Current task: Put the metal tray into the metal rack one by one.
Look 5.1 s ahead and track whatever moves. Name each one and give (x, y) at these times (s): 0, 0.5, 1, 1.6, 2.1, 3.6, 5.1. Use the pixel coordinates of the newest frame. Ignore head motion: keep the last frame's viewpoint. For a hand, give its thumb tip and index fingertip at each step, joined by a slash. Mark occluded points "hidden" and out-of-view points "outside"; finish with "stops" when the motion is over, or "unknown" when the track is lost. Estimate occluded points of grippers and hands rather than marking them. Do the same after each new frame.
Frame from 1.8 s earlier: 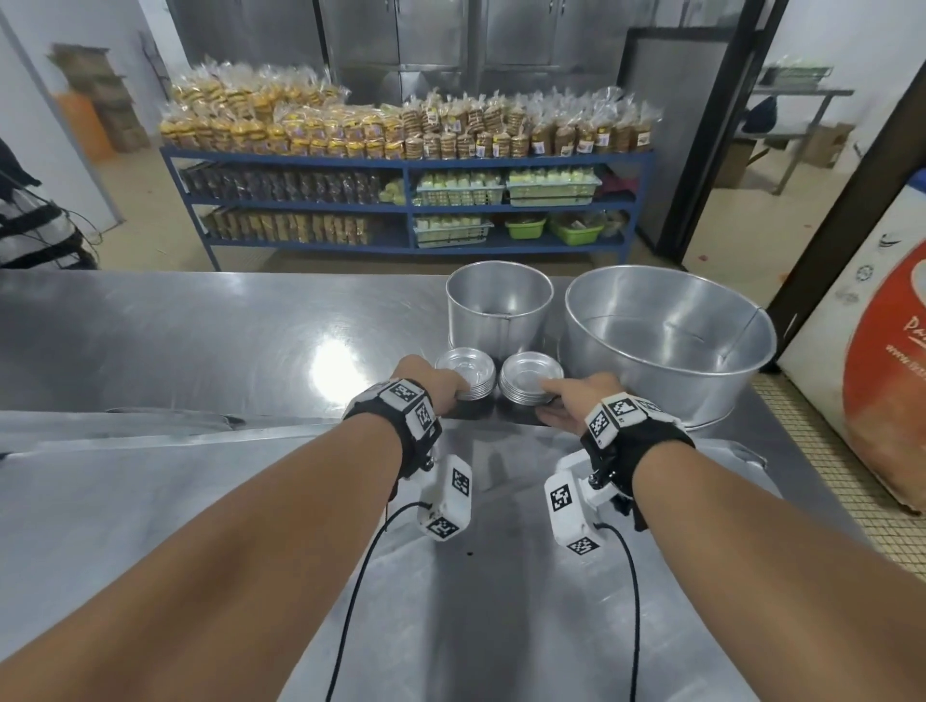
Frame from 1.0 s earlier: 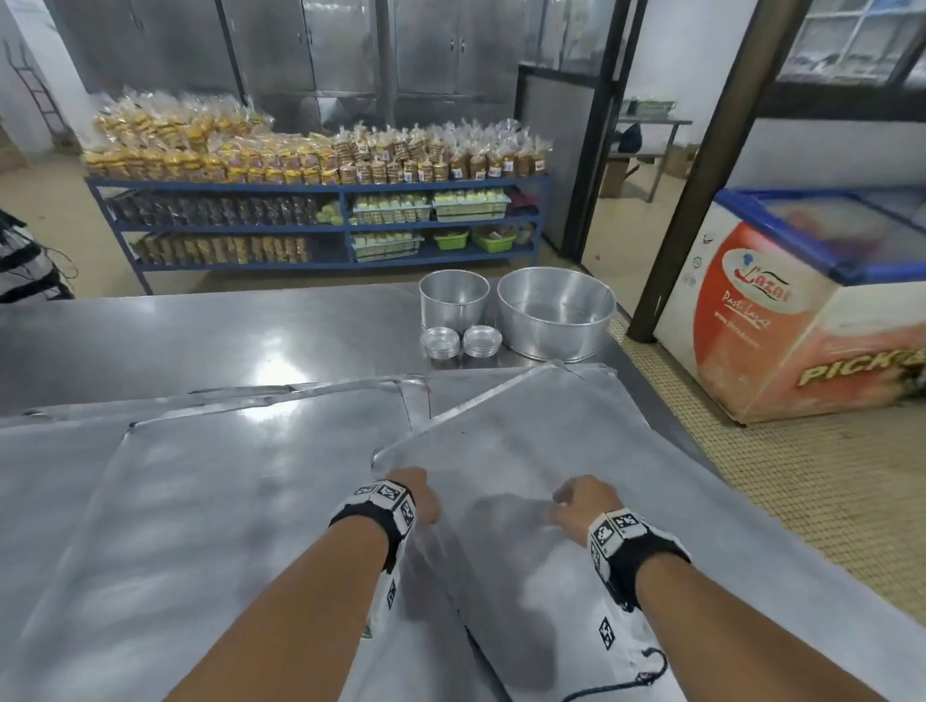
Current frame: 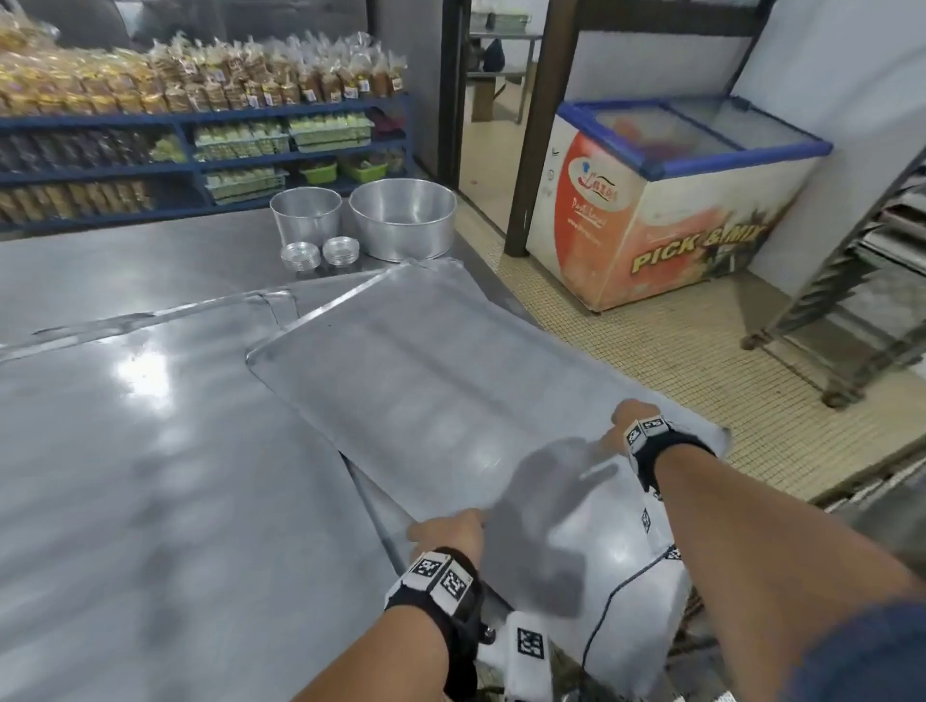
flat metal baking tray: (485, 427) (470, 447) (472, 451) (411, 436) (322, 489) (250, 500) (224, 584)
left hand: (492, 510)/(436, 532) (490, 507)/(414, 536) (446, 522)/(388, 530) (263, 547)/(229, 548) (60, 678)/(63, 676) outside outside
right hand: (601, 452)/(621, 445) (569, 402)/(611, 371) unknown

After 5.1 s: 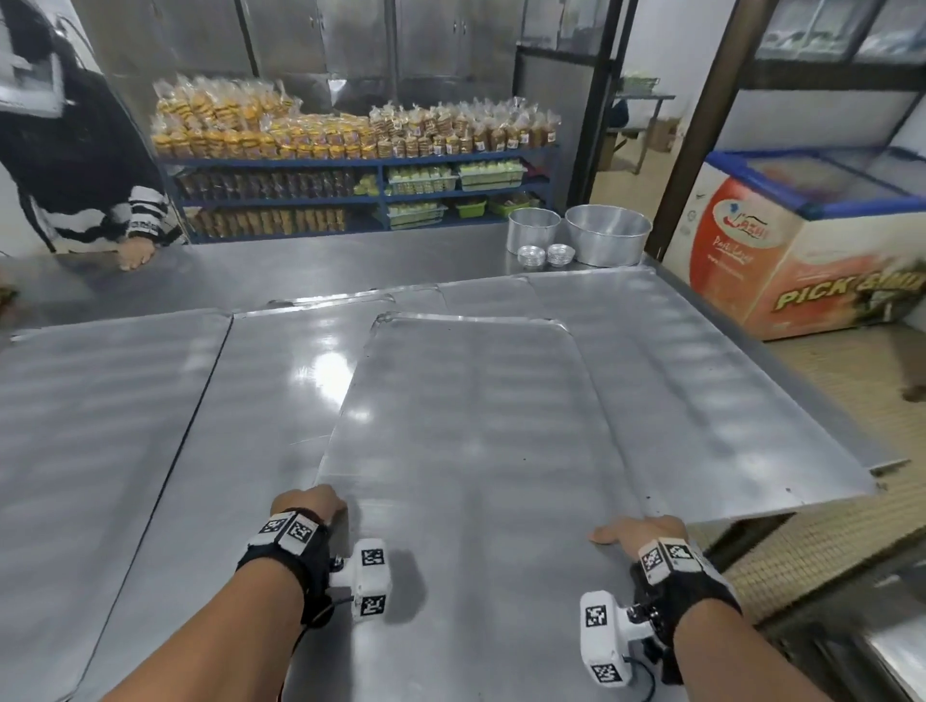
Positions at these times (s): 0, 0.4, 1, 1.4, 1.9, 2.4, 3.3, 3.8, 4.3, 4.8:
flat metal baking tray: (475, 485) (510, 572) outside outside outside outside outside outside outside outside
left hand: (339, 497)/(330, 505) (361, 539)/(343, 550) (481, 689)/(460, 674) outside outside outside (859, 679)/(840, 644) (920, 642)/(907, 617) outside/(917, 614) outside
right hand: (586, 542)/(637, 543) (645, 648)/(696, 666) outside outside unknown

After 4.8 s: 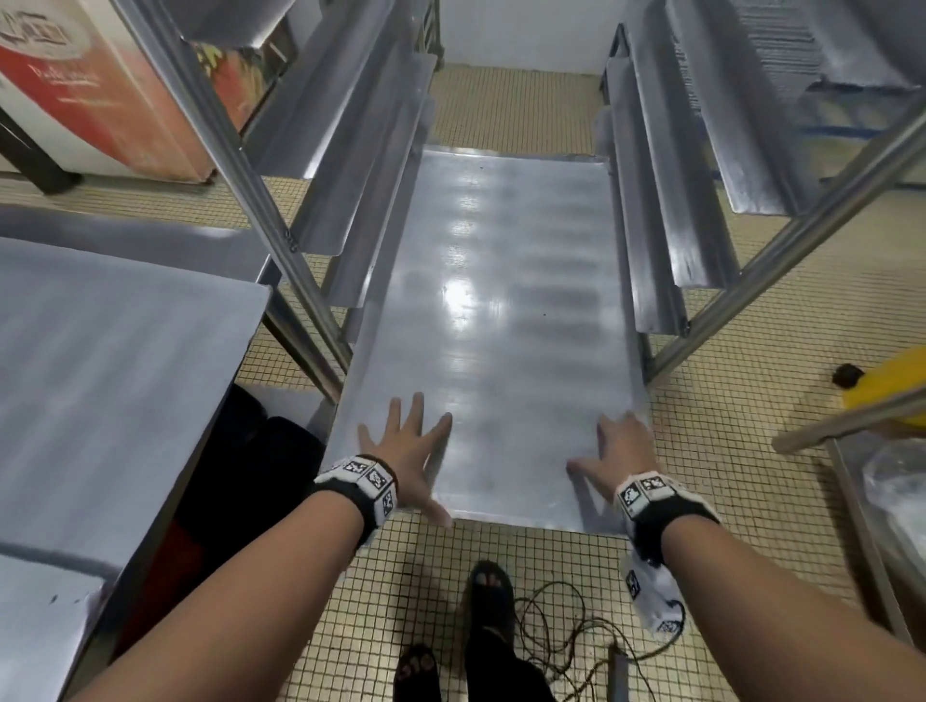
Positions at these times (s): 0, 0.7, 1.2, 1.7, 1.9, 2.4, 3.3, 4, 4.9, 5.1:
flat metal baking tray: (502, 318) (511, 284) (518, 226) (523, 210) (518, 210) (504, 244) hidden hidden hidden hidden
left hand: (450, 525)/(448, 412) (430, 479)/(453, 411) (437, 406)/(460, 347) (436, 363)/(461, 320) (438, 377)/(457, 327) (244, 504)/(235, 503) outside outside unknown
right hand: (562, 462)/(597, 436) (575, 483)/(567, 424) (569, 416)/(564, 369) (577, 370)/(565, 347) (586, 384)/(564, 342) (399, 427)/(404, 415) outside outside outside outside

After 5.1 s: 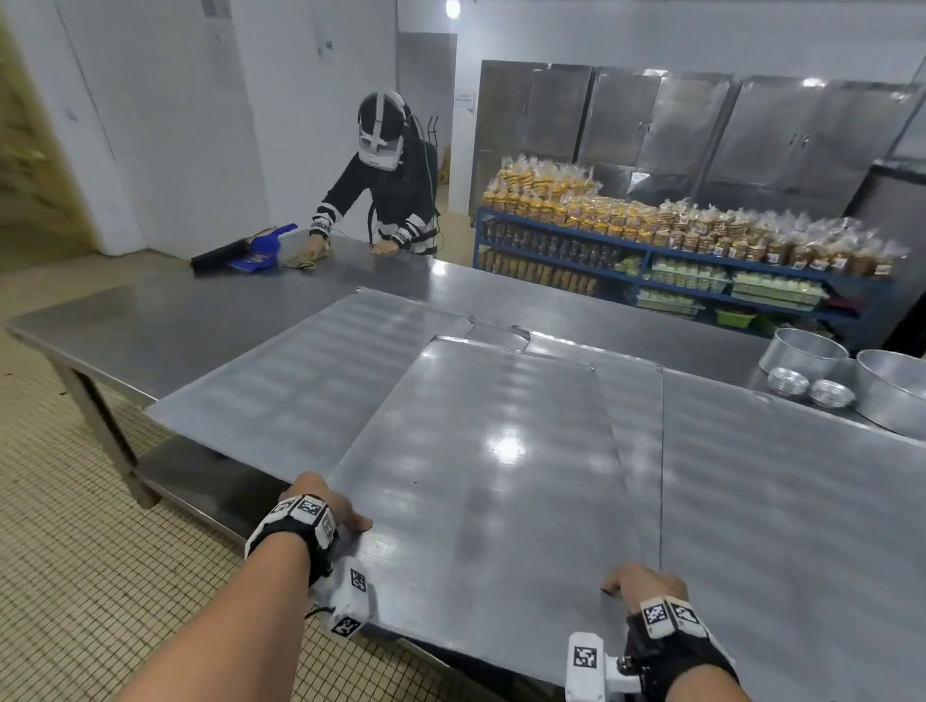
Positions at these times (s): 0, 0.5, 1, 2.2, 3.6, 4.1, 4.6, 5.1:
flat metal baking tray: (492, 478) (350, 441) (299, 410) (298, 355) (265, 343) (294, 360) (387, 454) outside
left hand: (373, 525)/(324, 509) (252, 494)/(212, 486) (205, 455)/(172, 445) (209, 390)/(200, 390) (206, 352)/(200, 348) (245, 355)/(240, 353) (350, 410)/(357, 407) (489, 594)/(509, 560)
right hand: (611, 598)/(620, 602) (461, 551)/(476, 553) (406, 487)/(416, 489) (330, 444)/(372, 456) (319, 413)/(346, 425) (340, 443)/(362, 465) (403, 624)/(410, 657) outside

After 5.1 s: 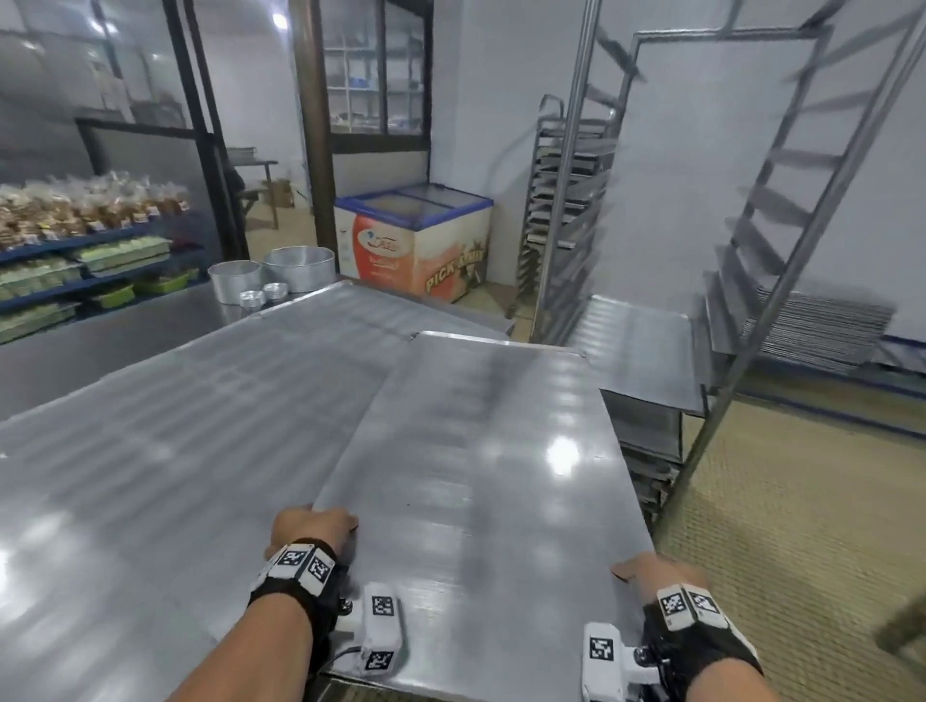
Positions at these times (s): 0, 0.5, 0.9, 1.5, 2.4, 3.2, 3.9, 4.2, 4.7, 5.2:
flat metal baking tray: (485, 485) (610, 457) (609, 398) (615, 356) (640, 322) (638, 308) (643, 308) (647, 300) (647, 298) (641, 304)
left hand: (354, 520)/(320, 515) (484, 465)/(467, 461) (513, 415)/(502, 416) (532, 383)/(524, 379) (565, 352)/(554, 351) (599, 377)/(592, 365) (581, 379)/(593, 368) (591, 364)/(600, 352) (597, 354)/(603, 344) (543, 355)/(547, 351)
right hand: (609, 568)/(628, 578) (716, 557)/(733, 575) (703, 490)/(723, 505) (689, 430)/(702, 440) (695, 386)/(706, 388) (662, 380)/(679, 376) (672, 422)/(669, 393) (672, 384)/(670, 362) (673, 377)/(671, 357) (628, 360)/(635, 357)

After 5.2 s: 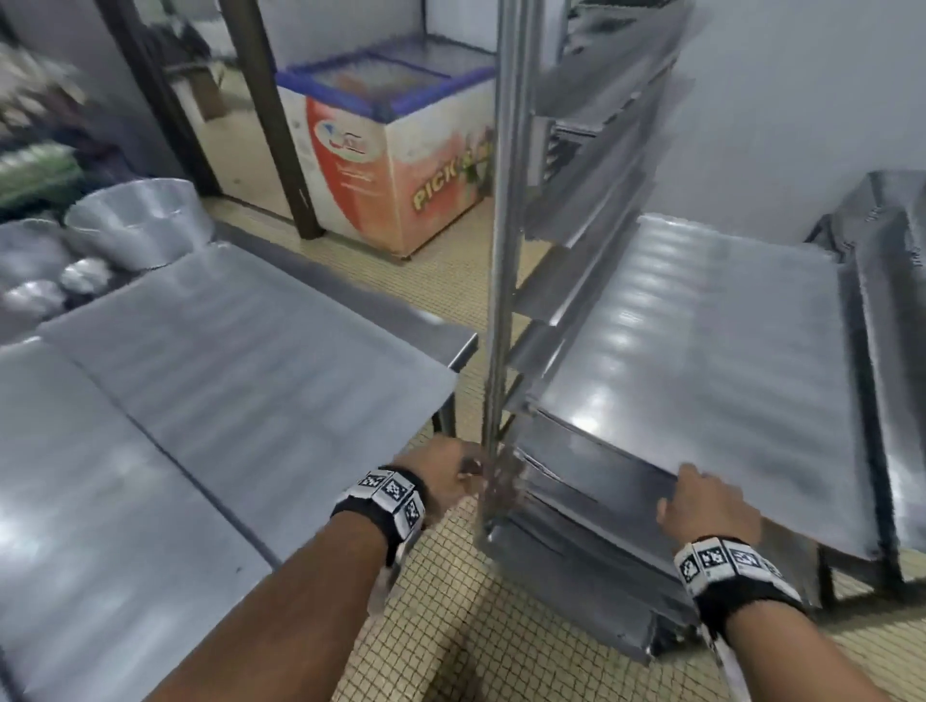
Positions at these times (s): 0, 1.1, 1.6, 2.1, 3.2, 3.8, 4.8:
left hand: (479, 483)/(494, 462) outside outside unknown
right hand: (666, 496)/(683, 481) outside/(3, 696) outside outside outside outside outside

